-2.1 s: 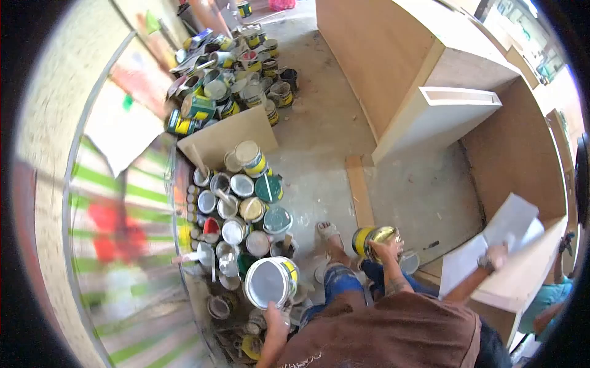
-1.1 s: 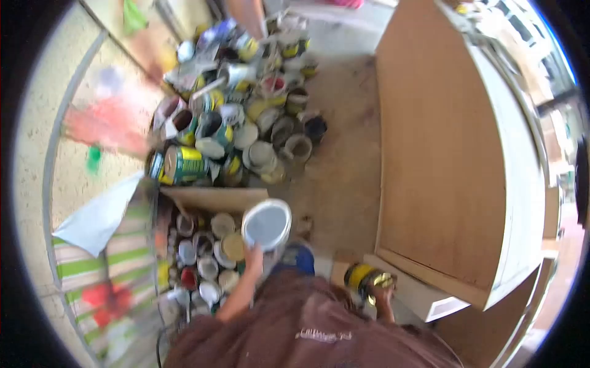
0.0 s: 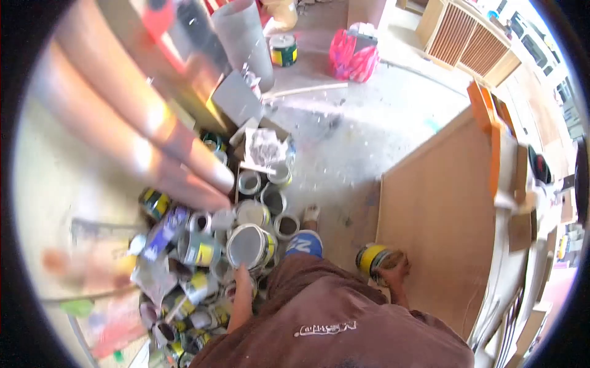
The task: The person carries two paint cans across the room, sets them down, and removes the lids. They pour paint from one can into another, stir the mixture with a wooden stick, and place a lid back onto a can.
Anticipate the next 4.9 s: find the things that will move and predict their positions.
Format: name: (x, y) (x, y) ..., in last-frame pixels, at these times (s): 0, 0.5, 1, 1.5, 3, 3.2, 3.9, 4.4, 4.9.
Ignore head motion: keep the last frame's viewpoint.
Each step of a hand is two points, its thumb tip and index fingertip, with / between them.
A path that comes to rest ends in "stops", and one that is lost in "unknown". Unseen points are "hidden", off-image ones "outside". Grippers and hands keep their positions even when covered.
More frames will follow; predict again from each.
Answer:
dented paint can with white-coated rim: (251, 247) (287, 110) (342, 51) (425, 47) (517, 98) (522, 106) (542, 127) (552, 150) (562, 181)
green and yellow can of white paint: (378, 260) (394, 159) (411, 112) (449, 97) (531, 134) (536, 140) (551, 158) (558, 172) (564, 191)
round gold lid with white underside: (389, 264) (402, 166) (416, 118) (451, 100) (532, 136) (538, 142) (551, 159) (559, 173) (564, 191)
left hand: (240, 255)/(239, 253) (281, 110)/(286, 115) (342, 51)/(343, 55) (423, 45)/(421, 45) (517, 96)/(516, 98) (522, 104)/(521, 105) (542, 127)/(541, 128) (553, 149)/(551, 149) (562, 179)/(561, 179)
right hand: (374, 267)/(404, 247) (386, 158)/(413, 163) (411, 110)/(426, 128) (451, 93)/(452, 107) (531, 132)/(534, 141) (537, 139)/(540, 148) (551, 156)/(552, 163) (559, 170)/(560, 177) (565, 190)/(564, 195)

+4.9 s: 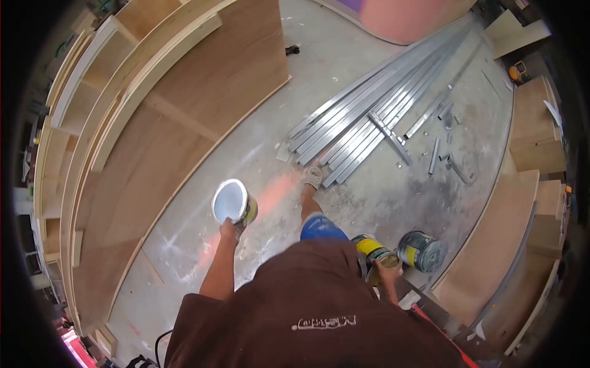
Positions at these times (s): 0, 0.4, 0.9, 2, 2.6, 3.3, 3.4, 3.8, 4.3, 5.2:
dented paint can with white-coated rim: (233, 204) (277, 62) (310, 20) outside outside outside outside outside outside outside
green and yellow can of white paint: (374, 253) (383, 159) (390, 42) outside outside outside outside outside outside outside
round gold lid with white underside: (386, 260) (398, 122) (382, 4) outside outside outside outside outside outside outside
left hand: (229, 215)/(232, 214) (270, 68)/(273, 72) (306, 21)/(302, 26) outside outside outside outside outside outside outside
right hand: (372, 260)/(401, 254) (387, 155)/(417, 154) (387, 36)/(405, 32) outside outside outside outside outside outside outside

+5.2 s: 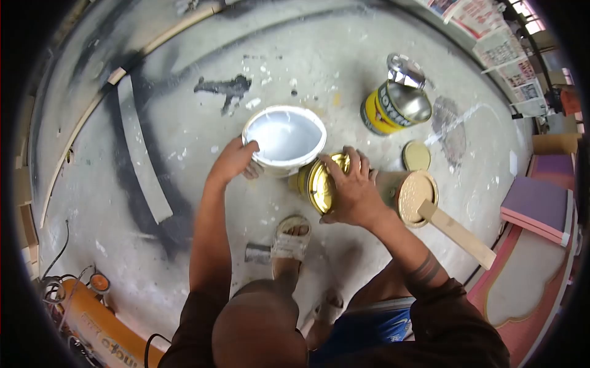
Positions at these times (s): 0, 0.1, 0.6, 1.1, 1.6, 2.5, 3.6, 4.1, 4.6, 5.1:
dented paint can with white-coated rim: (284, 141) (284, 141) (285, 142) (310, 128) stops
green and yellow can of white paint: (319, 183) (319, 181) (339, 179) (339, 179) (339, 179) (341, 192) (298, 181) (275, 170) (279, 169) (280, 165)
round gold lid with white underside: (329, 182) (329, 181) (339, 201) (362, 234) (352, 230) stops
left hand: (256, 145)/(259, 148) (256, 143)/(258, 146) (254, 141)/(257, 145) (248, 153)/(249, 154) (316, 212)/(300, 165) (324, 220)/(318, 169) (281, 225)/(247, 158) (225, 197)/(217, 148) (225, 190)/(218, 139) (228, 180)/(226, 134)
right hand: (330, 217)/(325, 155) (329, 213)/(326, 152) (329, 229)/(330, 182) (383, 215)/(364, 213) (343, 225)/(367, 198) (338, 227)/(359, 181) (298, 222)/(327, 137) (269, 194)/(313, 135) (276, 191)/(317, 145) (270, 182)/(306, 146)

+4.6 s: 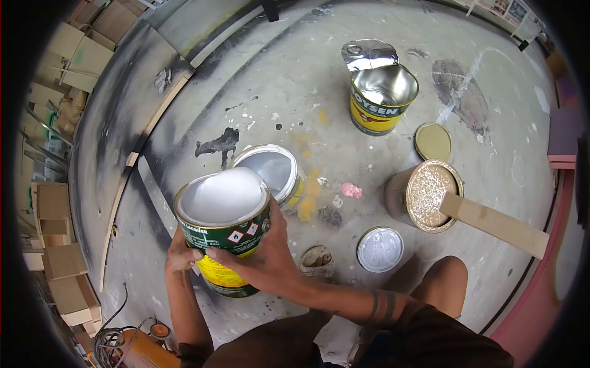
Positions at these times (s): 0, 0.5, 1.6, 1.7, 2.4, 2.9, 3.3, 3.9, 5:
green and yellow can of white paint: (224, 230) (224, 227) (207, 215) (206, 217) (212, 229) (211, 235) (217, 236) (218, 237) (220, 242)
left hand: (199, 253)/(198, 206) (195, 246)/(201, 201) (198, 267)/(182, 211) (199, 268)/(175, 213) (184, 242)/(195, 229) (181, 250)/(191, 229) (183, 251)/(194, 232) (190, 257)/(197, 234) (199, 267)/(190, 240)
right hand: (217, 253)/(264, 193) (213, 245)/(257, 196) (209, 264)/(256, 186) (209, 267)/(254, 189) (221, 274)/(258, 202) (184, 191)/(179, 180) (209, 182)/(206, 178) (262, 174)/(251, 170) (274, 229)/(268, 195)

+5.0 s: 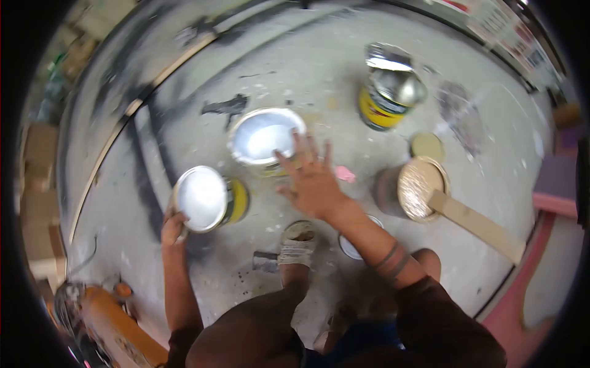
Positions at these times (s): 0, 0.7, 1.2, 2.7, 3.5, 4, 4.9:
can of tan paint: (414, 190) (414, 190) (424, 191) (320, 188) (312, 192) stops
flat wooden stirring stick: (477, 225) (477, 225) (486, 197) (389, 142) (365, 152) (349, 150) (343, 161)
left hand: (184, 219)/(180, 190) (199, 182)/(199, 159) (414, 194)/(399, 179) (305, 201)/(294, 183) (295, 219)/(287, 195) (287, 224)/(270, 189) (310, 233)/(270, 173)
right hand: (278, 184)/(279, 149) (459, 221)/(461, 215) (471, 192)/(469, 185) (357, 155)/(351, 152) (316, 176)/(319, 172) (342, 161)/(345, 147) (363, 147)/(354, 135)

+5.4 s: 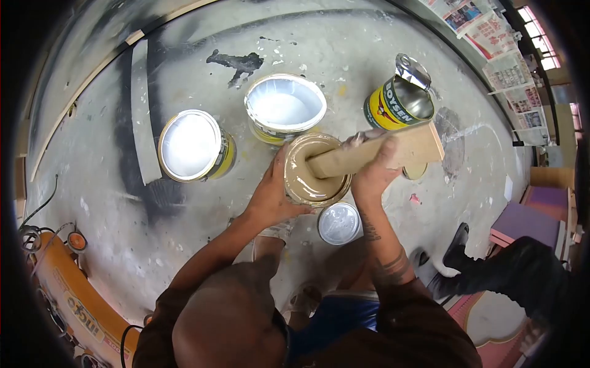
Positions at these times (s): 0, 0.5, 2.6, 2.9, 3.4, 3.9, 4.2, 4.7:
flat wooden stirring stick: (378, 152) (377, 158) (377, 158) (408, 167) (392, 163) (382, 162) (376, 166) (386, 168)
right hand: (414, 146)/(398, 133) (414, 153)/(406, 136) (399, 150)/(402, 146) (409, 154)/(399, 140) (409, 149)/(395, 138) (403, 145)/(401, 144) (380, 151)/(390, 152) (391, 155)/(397, 153)

